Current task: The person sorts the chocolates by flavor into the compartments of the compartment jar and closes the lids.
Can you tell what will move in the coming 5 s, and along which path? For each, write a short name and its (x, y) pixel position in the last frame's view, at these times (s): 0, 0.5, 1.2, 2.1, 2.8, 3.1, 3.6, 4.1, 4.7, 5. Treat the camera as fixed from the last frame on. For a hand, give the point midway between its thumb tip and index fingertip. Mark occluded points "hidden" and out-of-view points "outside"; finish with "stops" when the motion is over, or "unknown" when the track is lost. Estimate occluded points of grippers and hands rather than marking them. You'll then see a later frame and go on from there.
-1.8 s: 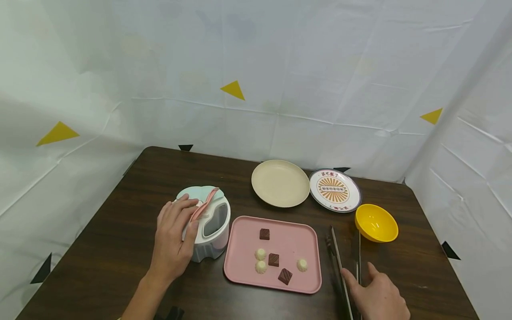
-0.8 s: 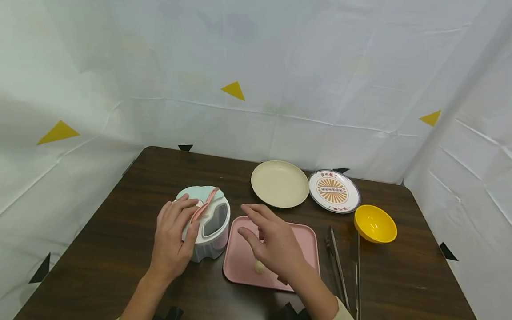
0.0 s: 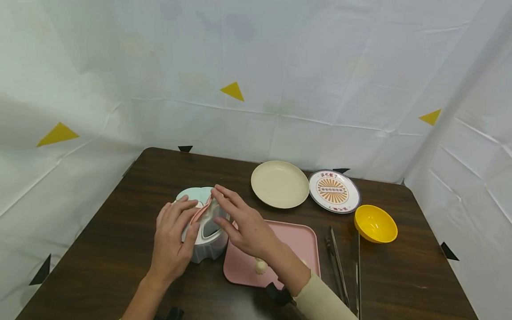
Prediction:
left hand: (205, 215) (212, 220) (211, 218) (210, 217) (206, 216) (201, 221) (194, 229) (207, 234) (206, 232) (203, 225)
right hand: (218, 204) (224, 208) (224, 214) (226, 214) (216, 230) (220, 227) (225, 220) (226, 220) (229, 217) (228, 212)

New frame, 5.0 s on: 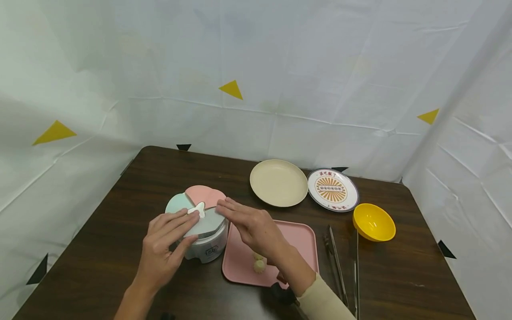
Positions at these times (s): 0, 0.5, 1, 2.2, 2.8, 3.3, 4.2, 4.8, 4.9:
metal tongs: (347, 273) (347, 273) (347, 273) (347, 273) (347, 273) (347, 271) (352, 256) (328, 272) (327, 273)
left hand: (202, 225) (191, 212) (196, 214) stops
right hand: (228, 212) (227, 208) (226, 205) (303, 221) (350, 254) (342, 264) (355, 257) (332, 271) (331, 273)

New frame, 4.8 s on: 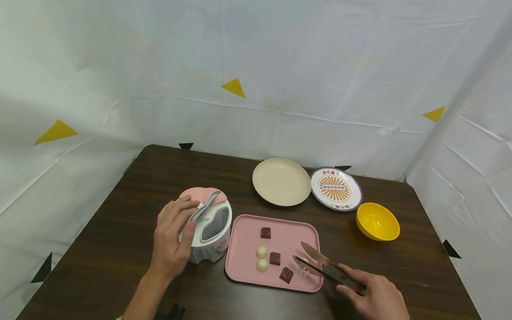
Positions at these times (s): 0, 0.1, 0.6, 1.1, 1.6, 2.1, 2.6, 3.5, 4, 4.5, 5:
metal tongs: (332, 272) (331, 273) (330, 271) (329, 260) (294, 242) (259, 233) (250, 229) (274, 229) (286, 250) stops
round white chocolate: (303, 262) (303, 262) (304, 260) (301, 246) (264, 228) (227, 220) (219, 218) hidden hidden hidden hidden
right hand: (335, 271) (334, 272) (334, 272) (334, 261) (304, 244) (271, 235) (261, 230) (280, 230) (289, 249) stops

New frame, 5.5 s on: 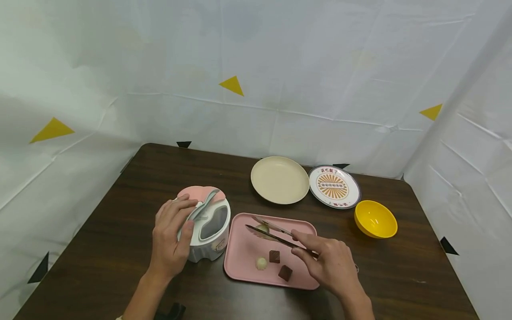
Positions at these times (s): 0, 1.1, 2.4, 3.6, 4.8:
metal tongs: (286, 237) (247, 228) (285, 250) (286, 263) (251, 226)
round white chocolate: (262, 230) (220, 218) hidden hidden hidden
round white chocolate: (261, 263) (261, 263) (261, 263) (261, 261) (219, 216)
right hand: (292, 239) (258, 230) (290, 250) (290, 261) (262, 228)

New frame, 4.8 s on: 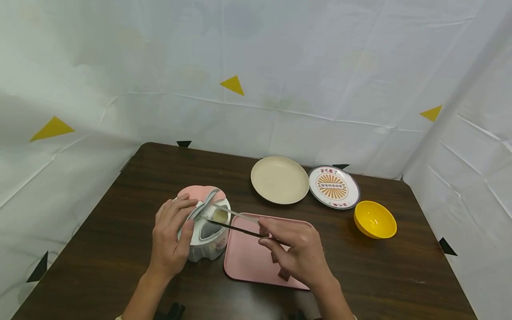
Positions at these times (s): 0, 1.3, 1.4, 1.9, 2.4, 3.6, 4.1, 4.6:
metal tongs: (251, 226) (286, 235) (294, 238) (332, 252) (357, 259) (354, 268) (352, 273) (352, 273)
right hand: (262, 228) (290, 235) (297, 237) (333, 249) (359, 259) (353, 266) stops

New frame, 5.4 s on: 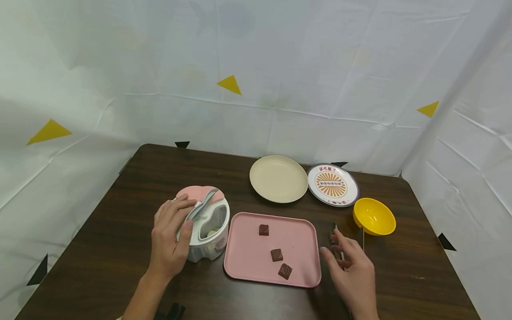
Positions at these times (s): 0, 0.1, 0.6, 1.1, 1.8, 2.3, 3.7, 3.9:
right hand: (326, 235) (312, 230) (257, 211) (228, 201) (221, 203) (224, 204) (226, 213) (226, 214)

